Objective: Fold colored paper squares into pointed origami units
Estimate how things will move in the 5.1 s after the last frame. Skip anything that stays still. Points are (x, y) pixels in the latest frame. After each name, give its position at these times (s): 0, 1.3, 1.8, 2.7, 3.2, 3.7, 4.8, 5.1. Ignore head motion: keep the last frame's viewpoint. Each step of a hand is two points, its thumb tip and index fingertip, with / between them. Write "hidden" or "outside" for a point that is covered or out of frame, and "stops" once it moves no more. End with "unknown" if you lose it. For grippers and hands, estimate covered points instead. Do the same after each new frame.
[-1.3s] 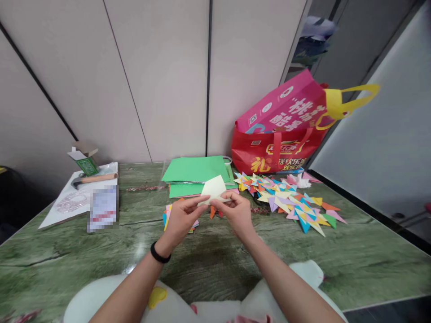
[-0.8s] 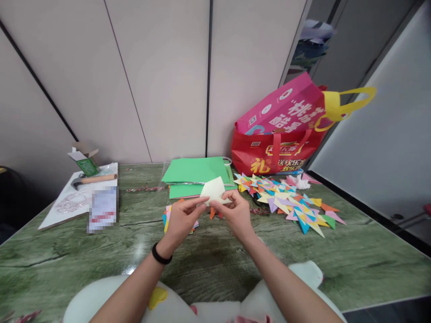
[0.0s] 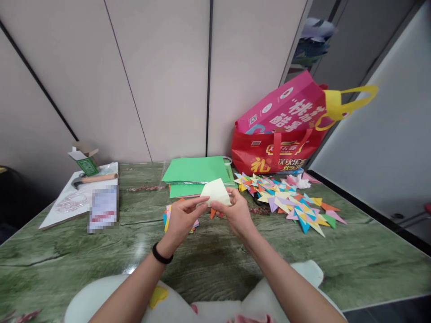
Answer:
pale yellow origami paper: (215, 193) (209, 190) (204, 190) (209, 211) (206, 219) (207, 214) (206, 218) (205, 218)
left hand: (207, 206)/(208, 198) (202, 202)/(203, 192) (201, 199)/(196, 182) (204, 201)/(204, 200) (205, 202)/(204, 206) (209, 207)/(211, 216) (209, 208)/(207, 211) (209, 209)/(205, 208)
right hand: (212, 203)/(223, 194) (219, 201)/(219, 191) (228, 189)/(229, 184) (211, 203)/(213, 199) (207, 208)/(208, 209) (213, 203)/(213, 204) (208, 208)/(209, 204) (208, 208)/(209, 205)

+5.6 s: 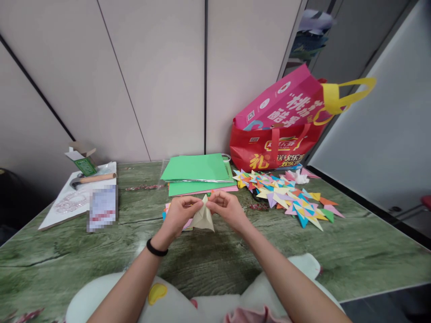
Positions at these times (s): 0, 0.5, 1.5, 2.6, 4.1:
left hand: (207, 203)/(206, 206) (206, 202)/(203, 205) (208, 210)/(205, 202) (208, 212)/(204, 203) (210, 216)/(205, 214)

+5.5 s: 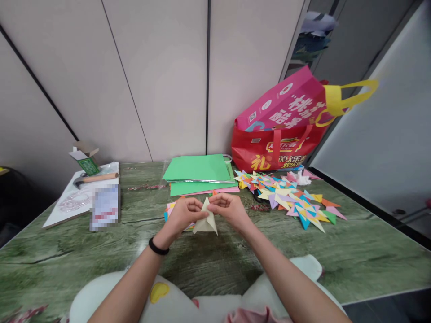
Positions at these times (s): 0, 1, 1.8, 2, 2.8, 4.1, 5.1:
pale yellow origami paper: (206, 219) (204, 218) (203, 222) (203, 223) (205, 222) (202, 218) (195, 208)
left hand: (211, 215)/(205, 211) (208, 206)/(204, 210) (208, 210)/(206, 212) (209, 210)/(206, 212) (209, 208)/(204, 212) (202, 200)/(198, 206) (191, 192)/(188, 196)
right hand: (208, 208)/(210, 202) (207, 212)/(207, 203) (205, 217)/(211, 204) (205, 217)/(210, 200) (204, 212)/(208, 208) (208, 211)/(208, 215) (204, 214)/(207, 207)

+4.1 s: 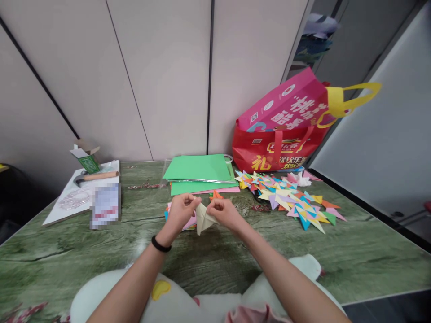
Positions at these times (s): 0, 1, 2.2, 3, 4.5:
pale yellow origami paper: (203, 217) (196, 208) (204, 215) (203, 216) (202, 212)
left hand: (203, 200)/(199, 205) (192, 192)/(189, 196) (206, 208)/(205, 196) (207, 207)/(204, 206) (203, 204)/(201, 198)
right hand: (209, 211)/(209, 215) (205, 214)/(208, 207) (209, 201)/(209, 203) (209, 207)/(209, 204) (205, 208)/(208, 207)

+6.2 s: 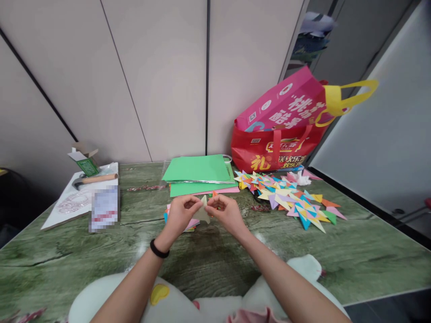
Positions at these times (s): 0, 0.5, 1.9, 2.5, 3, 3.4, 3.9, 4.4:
pale yellow origami paper: (203, 212) (201, 215) (202, 215) (203, 215) (202, 202) (204, 203) stops
left hand: (206, 203)/(203, 208) (207, 205)/(204, 206) (208, 209)/(206, 212) (207, 205)/(204, 208) (206, 205)/(205, 200) (204, 205)/(203, 202) (205, 205)/(202, 199) (206, 206)/(203, 198)

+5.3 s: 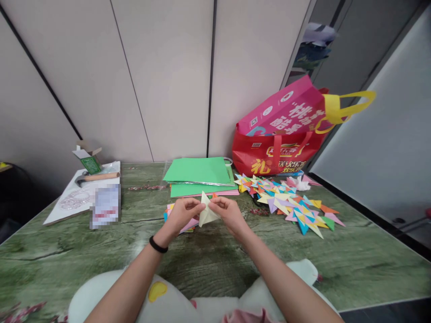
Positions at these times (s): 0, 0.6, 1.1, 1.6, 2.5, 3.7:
left hand: (207, 206)/(205, 210) (204, 205)/(201, 207) (205, 212)/(203, 210) (208, 214)/(205, 212) stops
right hand: (208, 205)/(209, 204) (208, 209)/(201, 205) (209, 213)/(203, 211) (205, 214)/(207, 213) (208, 210)/(208, 205) (209, 210)/(210, 209)

